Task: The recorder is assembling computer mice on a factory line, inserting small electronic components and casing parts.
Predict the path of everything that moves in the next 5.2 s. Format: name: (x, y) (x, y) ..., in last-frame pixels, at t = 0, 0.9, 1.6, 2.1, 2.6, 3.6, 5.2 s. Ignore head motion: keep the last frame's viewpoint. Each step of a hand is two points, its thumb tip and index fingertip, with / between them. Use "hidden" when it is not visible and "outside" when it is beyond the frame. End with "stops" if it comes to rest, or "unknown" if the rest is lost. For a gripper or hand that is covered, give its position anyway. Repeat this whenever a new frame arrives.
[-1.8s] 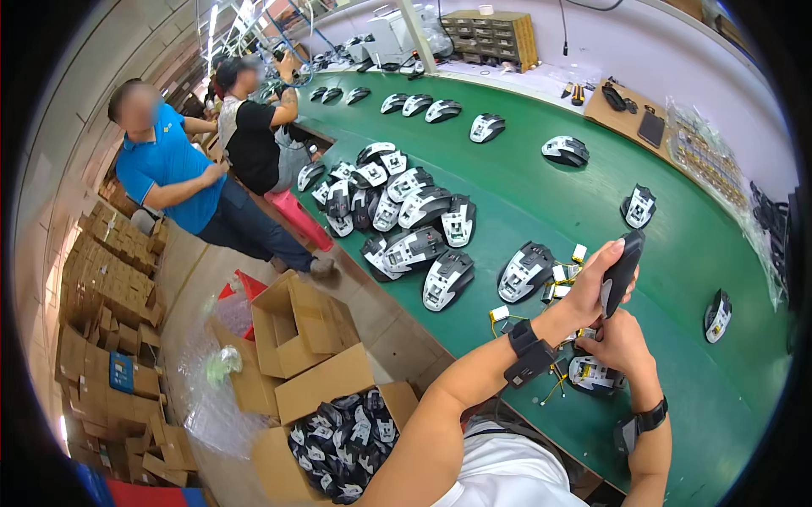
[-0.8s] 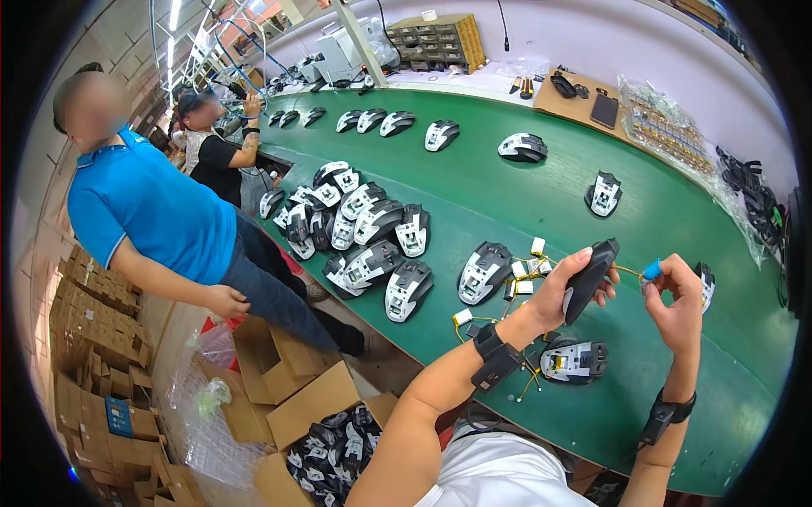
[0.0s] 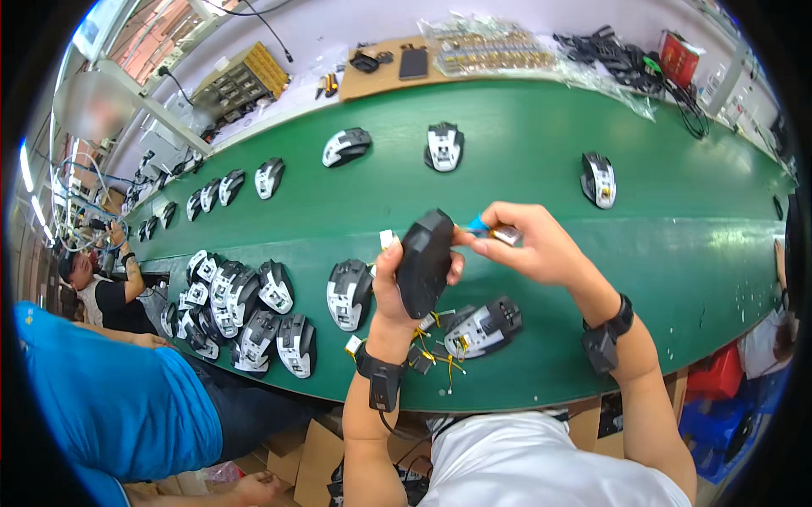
black and white mouse: (425, 262) (435, 270) (417, 244) (424, 256) (434, 261) (428, 239) (427, 256)
left hand: (383, 238)/(456, 223) (404, 249)/(466, 235) (393, 246)/(408, 225) (377, 235)/(431, 210) (374, 229)/(434, 214) (399, 217)/(436, 218) (384, 228)/(436, 217)
right hand: (479, 249)/(482, 241) (485, 245)/(493, 245) (481, 262)/(489, 260) (476, 280)/(475, 260) (474, 287)/(474, 268) (467, 278)/(487, 264) (469, 283)/(472, 268)

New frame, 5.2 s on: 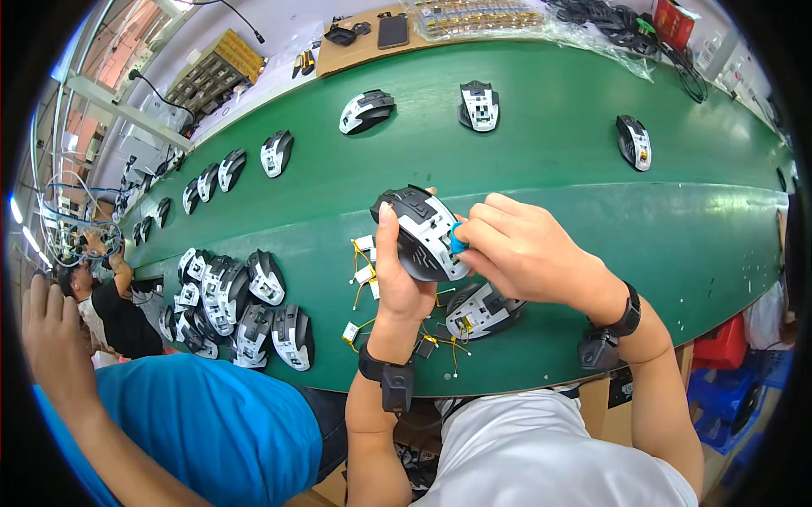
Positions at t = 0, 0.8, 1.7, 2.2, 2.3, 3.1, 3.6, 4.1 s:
black and white mouse: (421, 233) (382, 228) (240, 183) (192, 196) (207, 189) (315, 184) (371, 154) (385, 141)
left hand: (371, 205)/(429, 188) (318, 218)/(383, 180) (179, 180)/(246, 85) (122, 217)/(172, 94) (130, 212)/(184, 86) (210, 175)/(319, 90) (280, 133)/(386, 88) (323, 114)/(398, 99)
right hand: (471, 261)/(473, 244) (455, 22)/(419, 55) (147, 99)/(142, 50) (194, 149)/(149, 116) (200, 82)/(170, 25) (436, 228)/(418, 202) (461, 223)/(466, 196) (447, 194)/(480, 186)

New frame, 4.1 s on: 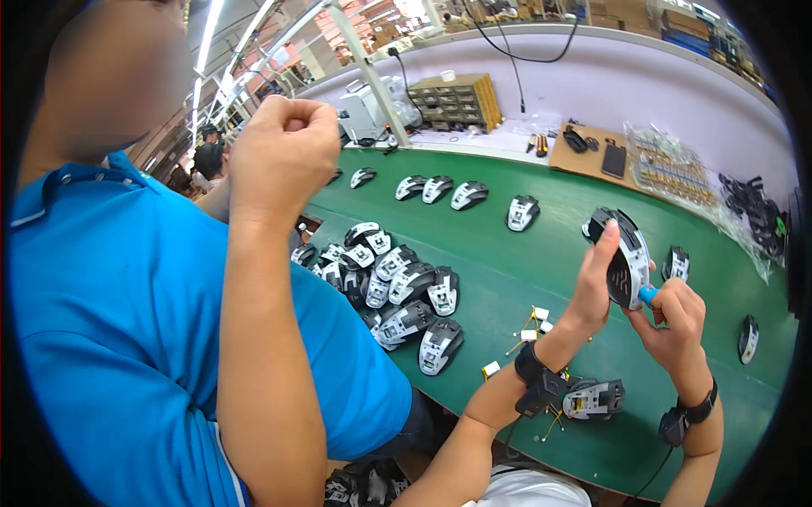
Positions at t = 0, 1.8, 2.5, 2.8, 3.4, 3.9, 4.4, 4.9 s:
black and white mouse: (622, 257) (618, 248) (614, 253) (616, 251) (622, 257) (621, 256) (603, 245) (615, 240)
small battery with yellow wires: hidden (639, 326) hidden hidden (635, 310) (637, 316) (637, 295) (690, 283)
left hand: (604, 222)/(635, 237) (597, 211)/(634, 211) (594, 222)/(626, 220) (595, 221)/(626, 219) (606, 226)/(641, 245) (605, 226)/(635, 243) (572, 216)/(609, 207) (487, 166)/(506, 162)
right hand: (633, 305)/(656, 308) (734, 172)/(762, 105) (640, 323)/(647, 292) (640, 322)/(648, 291) (644, 309)/(655, 271) (637, 312)/(653, 270) (636, 307)/(648, 277) (690, 285)/(688, 267)

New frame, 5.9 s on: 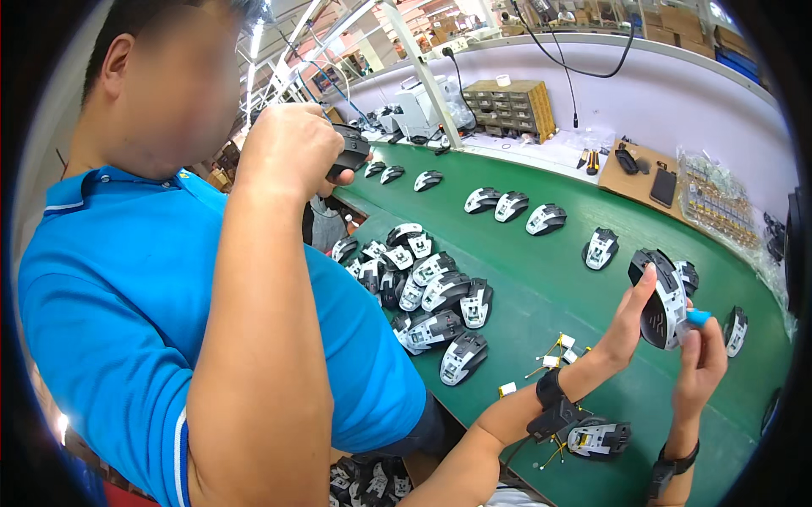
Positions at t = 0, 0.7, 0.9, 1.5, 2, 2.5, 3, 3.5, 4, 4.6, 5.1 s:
black and white mouse: (658, 298) (677, 308) (684, 314) (687, 315) (685, 321) (691, 326) (690, 319) (678, 309) (691, 293) (657, 300) (660, 312)
small battery with yellow wires: (685, 330) (676, 350) (677, 352) (690, 349) (679, 359) (681, 366) (682, 362) hidden hidden hidden (682, 324)
left hand: (377, 111)/(426, 88) (633, 252)/(665, 261) (636, 252)/(665, 262) (628, 250)/(660, 253) (633, 254)/(662, 252) (629, 260)/(657, 244) (615, 252)/(649, 242) (591, 249)/(626, 247) (601, 241)/(622, 237) (575, 248)/(614, 235) (594, 265)/(627, 247)
right hand: (690, 330)/(695, 314) (663, 351)/(674, 327) (659, 349)/(669, 328) (662, 336)/(674, 319) (654, 348)/(670, 332) (656, 350)/(670, 337) (650, 342)/(658, 331) (630, 349)/(643, 338) (633, 331)/(648, 319) (642, 336)/(652, 329) (645, 351)/(654, 314)

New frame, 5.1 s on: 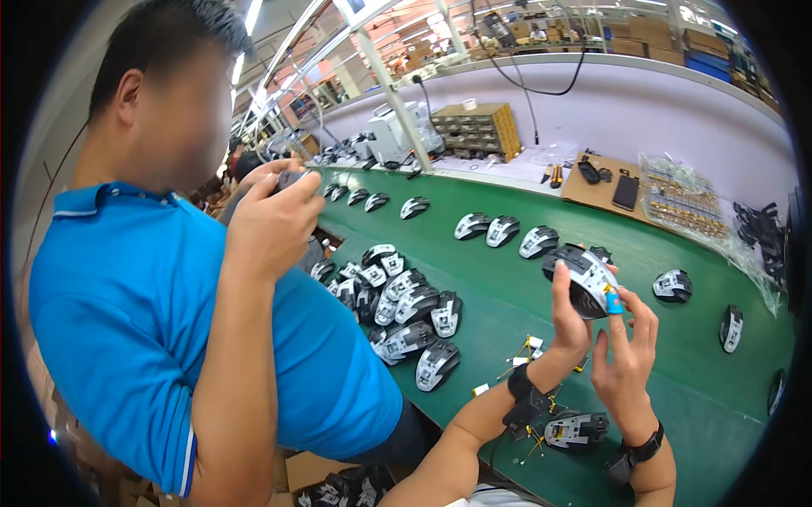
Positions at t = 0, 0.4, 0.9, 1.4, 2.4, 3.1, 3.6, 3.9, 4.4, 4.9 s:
black and white mouse: (582, 280) (589, 275) (586, 277) (583, 274) (602, 284) (694, 305) (726, 339) stops
small battery with yellow wires: (609, 290) (611, 287) (608, 293) (610, 295) (615, 299) (696, 319) (728, 346) stops
left hand: (552, 265)/(584, 248) (562, 254)/(599, 246) (557, 256)/(593, 244) (570, 260)/(595, 260) (585, 248)/(619, 260) (694, 270)/(700, 286) (711, 298)/(700, 296) (730, 313)/(730, 311) stops
right hand: (610, 339)/(612, 303) (617, 338)/(622, 298) (615, 340)/(621, 310) (605, 350)/(613, 335) (628, 339)/(633, 329) (698, 383)/(699, 378) (742, 367)/(756, 330) (730, 356)/(757, 303) (701, 357)/(735, 309) (706, 348)/(742, 292)

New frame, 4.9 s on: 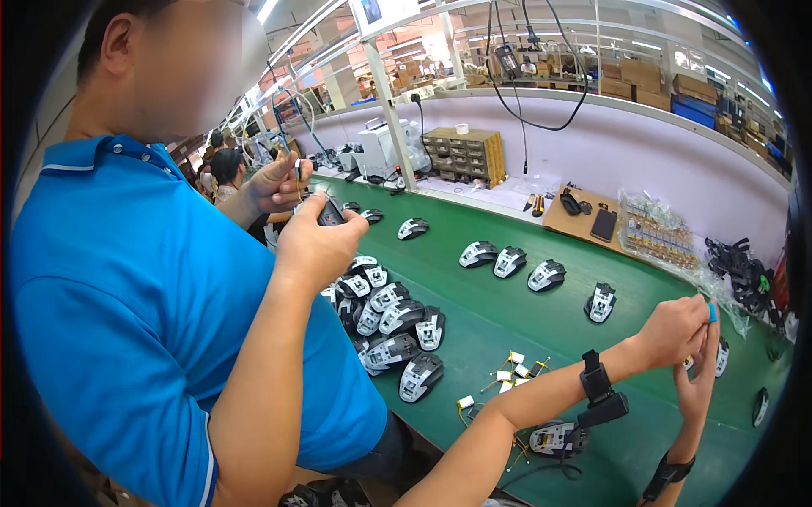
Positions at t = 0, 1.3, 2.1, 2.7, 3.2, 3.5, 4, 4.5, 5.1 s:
black and white mouse: (722, 356) (722, 356) (722, 356) (722, 356) (729, 359) (706, 330) (659, 358) (640, 341) (551, 314)
black and white mouse: (662, 316) (662, 316) (662, 316) (709, 328) (668, 324) (625, 306) (574, 276) (543, 278) (543, 278)
black and white mouse: (600, 302) (600, 302) (600, 302) (600, 302) (615, 301) (578, 288) (532, 272) (508, 274) (508, 274)
black and white mouse: (546, 275) (546, 275) (546, 275) (546, 275) (546, 275) (549, 277) (534, 250) (524, 247) (524, 247)
black and white mouse: (509, 261) (509, 261) (509, 261) (509, 261) (509, 261) (509, 261) (504, 251) (493, 253) (493, 253)
left hand: (701, 330)/(699, 324) (753, 303)/(750, 318) (674, 314)/(666, 295) (661, 338)/(645, 312) (638, 344)/(622, 312) (611, 325)/(591, 293) (570, 291)/(546, 265) (593, 280)/(579, 272) (560, 315)/(567, 289)
right hand: (678, 360)/(711, 310) (732, 340)/(757, 324) (756, 353)/(768, 331) (773, 354)/(774, 346) (721, 364)/(739, 354) (701, 339)/(718, 325) (651, 373)/(672, 346) (636, 355)/(659, 320) (586, 351)/(600, 322)

